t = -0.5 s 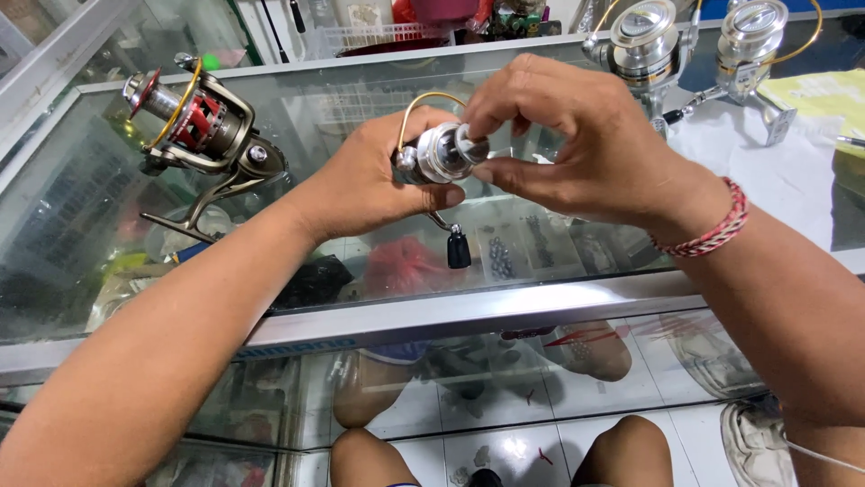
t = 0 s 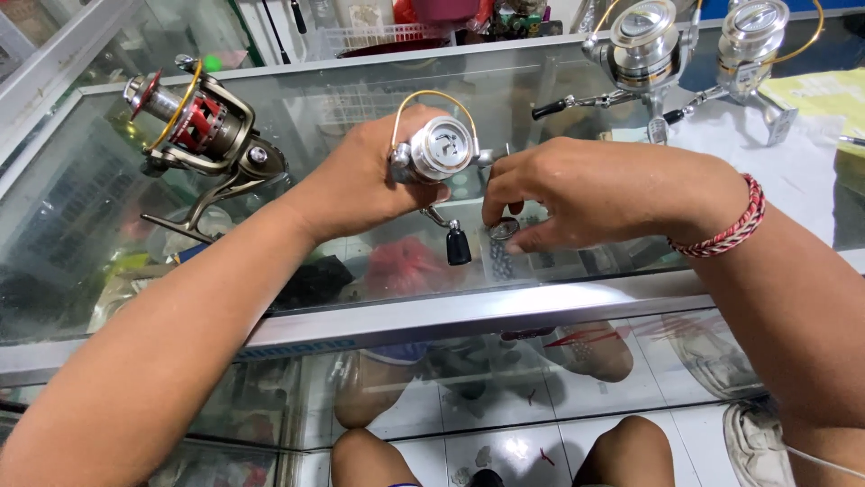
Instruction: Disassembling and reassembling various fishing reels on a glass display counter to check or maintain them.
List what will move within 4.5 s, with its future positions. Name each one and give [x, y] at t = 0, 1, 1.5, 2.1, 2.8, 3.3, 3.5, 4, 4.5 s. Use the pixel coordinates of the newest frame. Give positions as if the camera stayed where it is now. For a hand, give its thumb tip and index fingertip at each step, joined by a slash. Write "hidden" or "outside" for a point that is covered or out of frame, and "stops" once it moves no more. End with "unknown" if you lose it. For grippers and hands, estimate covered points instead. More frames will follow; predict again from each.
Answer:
round silver and black drag knob: [504, 230] [468, 145] [466, 151] [464, 156] [460, 150] [465, 154] [462, 154] [460, 154] [465, 147]
left hand: [455, 192]/[464, 145] [447, 185]/[464, 143] [442, 184]/[462, 152] [433, 188]/[444, 159] [431, 184]/[444, 158] [431, 188]/[453, 155] stops
right hand: [515, 251]/[496, 229] [474, 168]/[484, 141] [477, 166]/[464, 141] [488, 175]/[457, 148] [485, 172]/[464, 138] [491, 171]/[454, 148] [485, 175]/[448, 148] [486, 150]/[455, 138] [480, 170]/[455, 137]

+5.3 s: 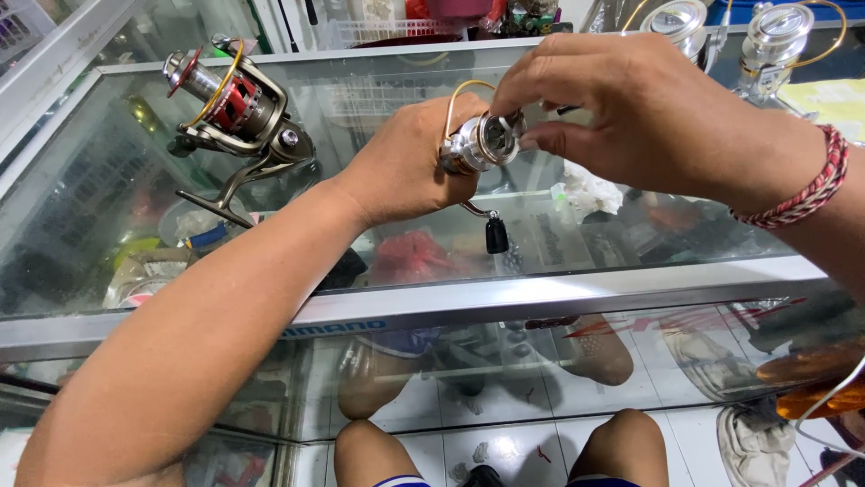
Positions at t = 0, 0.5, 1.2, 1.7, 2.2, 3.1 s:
small silver fishing reel with gold bail: [465, 147] [463, 148] [463, 120] [451, 107] [460, 131] [462, 140]
round silver and black drag knob: [503, 135] [501, 136] [503, 111] [515, 90] [514, 105] [509, 124]
left hand: [462, 173]/[485, 140] [464, 173]/[483, 143] [454, 153]/[465, 114] [438, 145]/[469, 90] [456, 173]/[480, 139] [454, 172]/[477, 134]
right hand: [522, 142]/[495, 114] [518, 147]/[495, 117] [515, 130]/[501, 96] [513, 113]/[511, 73] [517, 124]/[509, 89] [514, 142]/[506, 106]

